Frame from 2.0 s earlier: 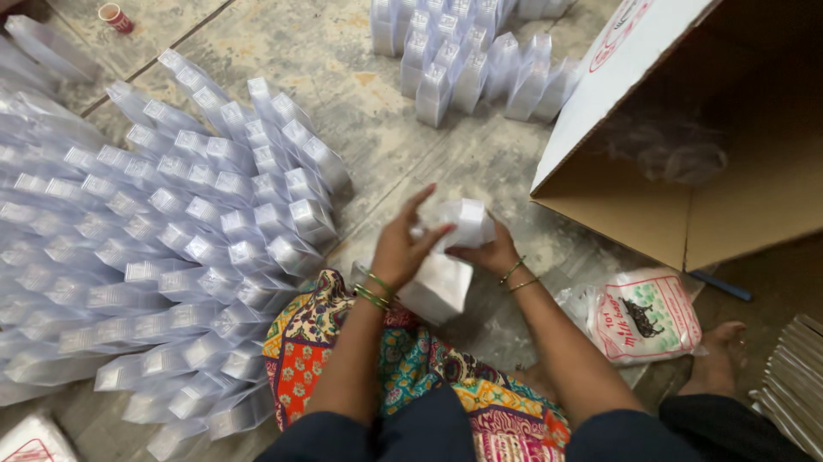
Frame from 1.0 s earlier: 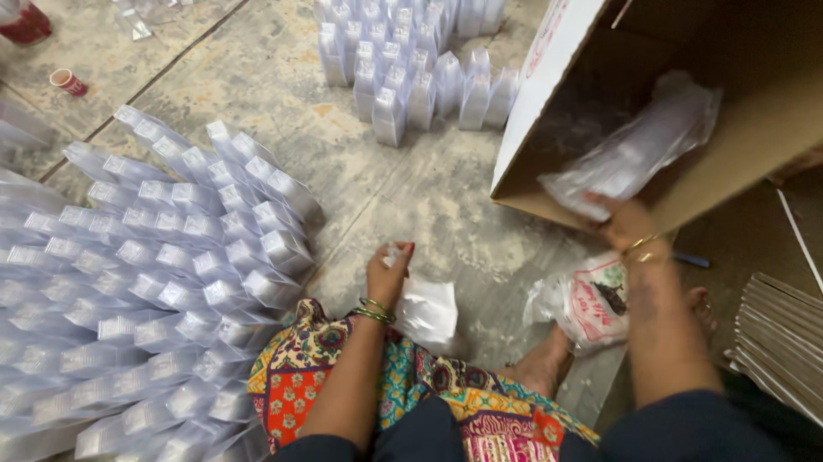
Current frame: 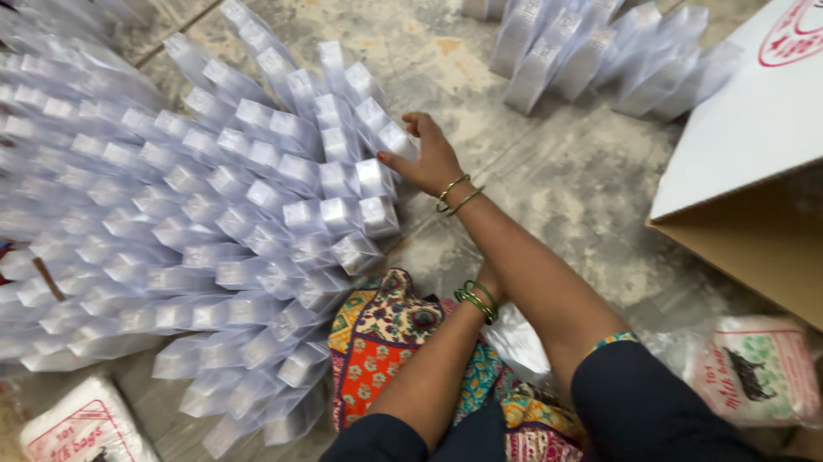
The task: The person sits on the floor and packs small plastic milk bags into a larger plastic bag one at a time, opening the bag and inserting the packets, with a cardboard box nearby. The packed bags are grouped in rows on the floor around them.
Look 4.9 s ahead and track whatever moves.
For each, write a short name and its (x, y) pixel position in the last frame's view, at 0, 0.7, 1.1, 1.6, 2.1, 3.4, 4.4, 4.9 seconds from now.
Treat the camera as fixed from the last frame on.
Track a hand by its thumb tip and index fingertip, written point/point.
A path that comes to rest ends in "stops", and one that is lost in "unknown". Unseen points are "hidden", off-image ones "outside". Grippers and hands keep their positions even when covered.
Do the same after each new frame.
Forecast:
bunch of white plastic bags: (519, 341) (529, 290) (536, 300) (528, 308) (521, 318) (476, 300) (472, 295) (474, 294)
stack of clear square cups: (400, 144) (536, 221) stops
stack of clear square cups: (375, 180) (375, 180) (375, 180) (375, 180) (375, 180) (375, 180) (451, 217) (588, 267)
thin clear plastic bag: hidden hidden hidden hidden (539, 291) (569, 256) (569, 256) (531, 302)
left hand: (545, 258)/(541, 238) (501, 211)/(518, 217) (535, 248)/(535, 235) (521, 244)/(518, 242) (518, 248)/(524, 255) (513, 248)/(507, 237) (524, 267)/(521, 259) (510, 251)/(507, 251)
right hand: (380, 154)/(405, 113) (566, 207)/(569, 189) (559, 236)/(558, 249) (558, 251)/(561, 258) (563, 257)/(548, 261) (420, 223)/(415, 180) (446, 236)/(452, 194) (577, 293)/(575, 240)

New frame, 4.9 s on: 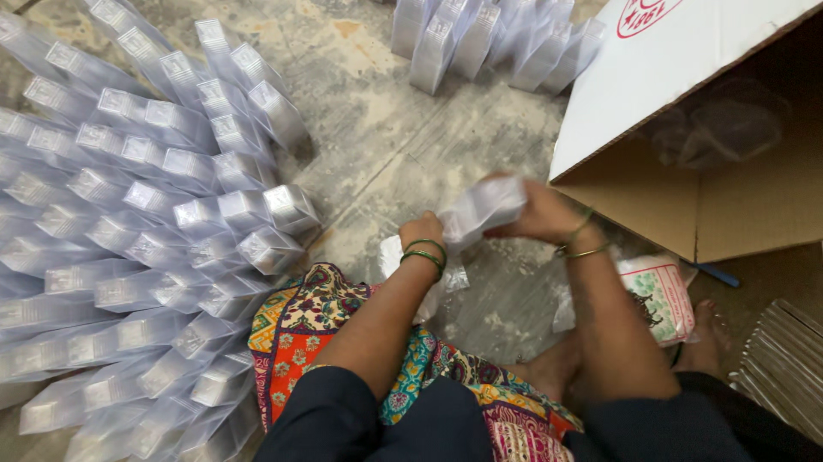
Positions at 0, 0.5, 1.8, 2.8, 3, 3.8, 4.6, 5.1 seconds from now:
bunch of white plastic bags: (401, 267) (414, 256) (457, 292) (433, 265) (421, 289) (410, 295) (416, 295) (424, 311)
stack of clear square cups: (439, 166) (439, 166) (439, 166) (439, 222) (439, 227) (452, 240) (669, 160) hidden
stack of clear square cups: (486, 208) (470, 202) (470, 202) (470, 202) (461, 208) (468, 230) (723, 132) hidden
thin clear plastic bag: (453, 263) (441, 213) (441, 213) hidden hidden hidden hidden hidden
thin clear plastic bag: hidden hidden (474, 250) (452, 169) (469, 209) (460, 229) (687, 143) hidden
left hand: (430, 220)/(427, 221) (422, 191)/(421, 203) (456, 230)/(460, 227) (423, 196)/(426, 198) (420, 201)/(407, 195) (436, 234)/(428, 230) (437, 234)/(435, 236) (449, 251)/(446, 252)
right hand: (485, 239)/(478, 191) (485, 247)/(496, 225) (505, 245)/(508, 243) (507, 169)/(490, 171) (480, 198)/(473, 198) (425, 253)/(441, 225) (653, 150)/(646, 147) (654, 194)/(654, 210)

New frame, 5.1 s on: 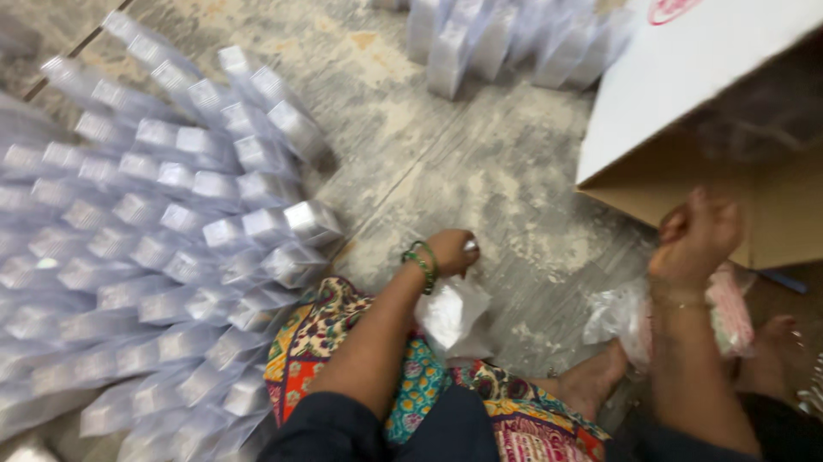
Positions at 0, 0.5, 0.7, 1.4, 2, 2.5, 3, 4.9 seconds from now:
bunch of white plastic bags: (451, 316) (475, 310) (477, 312) (480, 320) (488, 340) (475, 355) (479, 354) (458, 349)
stack of clear square cups: (298, 131) (298, 131) (295, 123) (382, 198) stops
left hand: (476, 254)/(472, 255) (496, 233)/(496, 220) (501, 228)/(500, 216) (514, 264)/(506, 263) (521, 284)/(513, 281) (517, 295)/(513, 290) (513, 298)/(510, 291) (497, 295)/(493, 303)
right hand: (698, 188)/(700, 205) (318, 165)/(323, 106) (293, 149)/(283, 89) (490, 91)/(501, 69) (643, 20)/(652, 20) unknown

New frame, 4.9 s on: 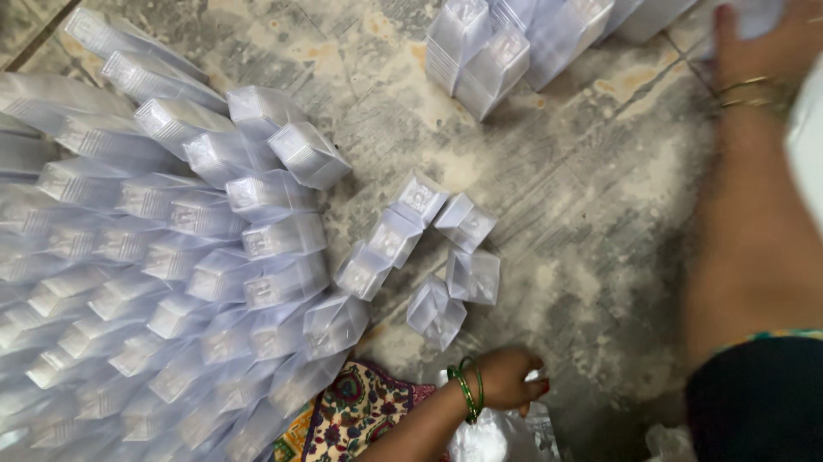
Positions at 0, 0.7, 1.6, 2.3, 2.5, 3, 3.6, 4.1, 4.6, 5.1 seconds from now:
bunch of white plastic bags: (491, 436) (509, 397) (506, 411) (535, 420) (545, 430) (541, 434) (535, 426) (532, 442) (501, 354) (472, 345)
stack of clear square cups: (752, 19) (585, 243) (542, 285) (518, 369) (540, 392) outside stops
thin clear plastic bag: hidden hidden hidden hidden hidden hidden outside (552, 442) (562, 336) (523, 304)
left hand: (546, 386)/(537, 386) (546, 344)/(537, 342) (571, 363)/(571, 353) (538, 326)/(555, 346) (545, 336)/(561, 351) (548, 369)/(555, 358) (544, 358)/(540, 360) (544, 374)/(539, 388) (500, 270)/(490, 258) (497, 285)/(493, 283)
right hand: (708, 23)/outside (547, 256)/(658, 186) (563, 313)/(610, 286) (527, 309)/(526, 277) (588, 314)/(575, 287) (591, 387)/(591, 387) (601, 402)/(592, 383) (605, 389)/(586, 395) (569, 296)/(558, 288) (506, 264)/(528, 210)

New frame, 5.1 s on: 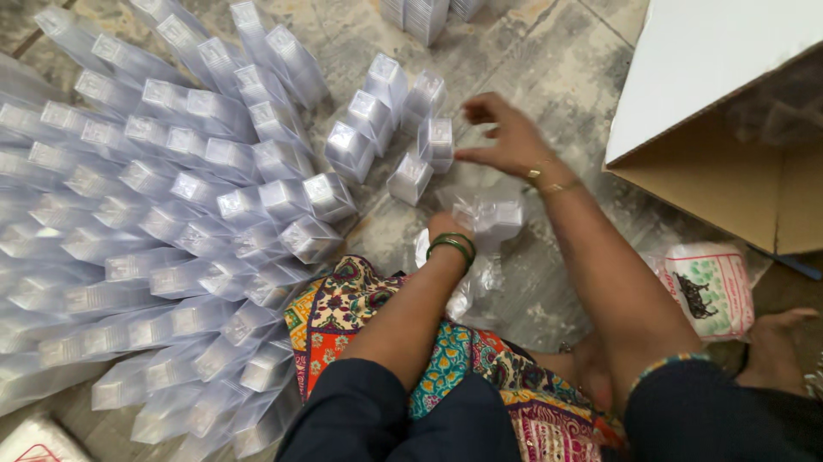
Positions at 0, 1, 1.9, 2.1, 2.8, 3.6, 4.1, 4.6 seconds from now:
bunch of white plastic bags: (453, 276) (449, 273) (502, 272) (500, 272) (504, 278) (506, 290) stops
stack of clear square cups: (437, 142) (570, 170) (524, 181) stops
thin clear plastic bag: (489, 221) (484, 215) (478, 185) stops
left hand: (466, 215)/(463, 218) (468, 206)/(465, 208) (486, 197)/(500, 218) (486, 198)/(501, 207) (504, 221)/(504, 230) (505, 225)/(509, 231) (507, 219)/(509, 227) (509, 218)/(503, 234)
right hand: (462, 157)/(472, 110) (529, 214)/(545, 173) (541, 247)/(542, 226) (528, 237)/(529, 236) (545, 236)/(547, 240) (559, 234)/(556, 239) (551, 235)/(542, 239) (533, 238)/(534, 234)

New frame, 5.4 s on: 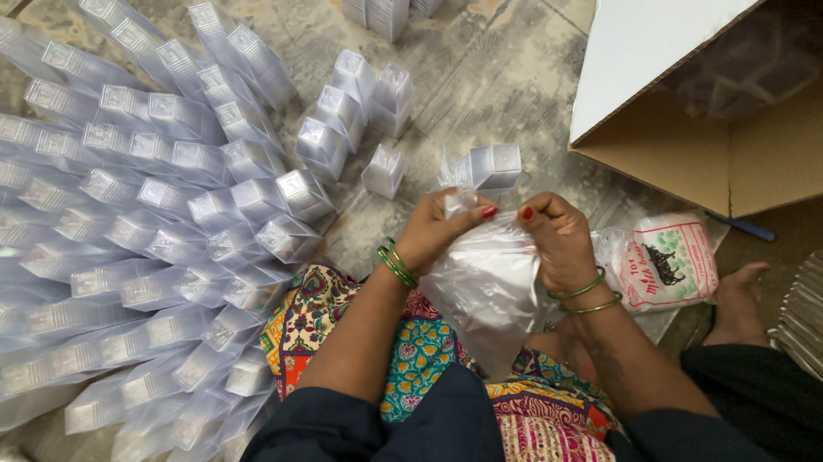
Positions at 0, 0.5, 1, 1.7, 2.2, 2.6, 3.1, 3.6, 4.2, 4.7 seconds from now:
bunch of white plastic bags: (486, 276) (484, 282) (465, 245) (448, 270) (448, 289) (448, 290) (449, 295) (460, 310) (472, 243) (476, 241)
stack of clear square cups: (383, 172) (383, 172) (383, 172) (383, 172) (383, 172) (383, 172) (383, 172) (384, 169) (449, 158) (449, 158)
stack of clear square cups: (462, 173) (462, 173) (466, 186) (471, 198) (508, 238) (656, 139) hidden hidden hidden hidden
stack of clear square cups: (495, 164) (495, 164) (493, 171) (490, 177) (547, 208) (770, 59) hidden hidden hidden hidden
thin clear plastic bag: (492, 276) (506, 263) (548, 185) (487, 185) (534, 220) (715, 99) (743, 68) hidden hidden hidden
left hand: (483, 213)/(486, 212) (481, 206)/(489, 223) (446, 168)/(449, 165) (447, 188)/(436, 185) (485, 212)/(474, 208) (493, 212)/(478, 208) (498, 227)/(482, 229) (496, 262)/(497, 248) (453, 163)/(466, 185) (474, 198)/(475, 190)
right hand: (525, 211)/(526, 216) (537, 222)/(525, 235) (528, 145)/(522, 142) (457, 219)/(476, 168) (485, 256)/(503, 240) (638, 159)/(634, 159) (663, 129)/(678, 129) (378, 202)/(392, 141) (509, 174)/(509, 159) (510, 181)/(515, 192)

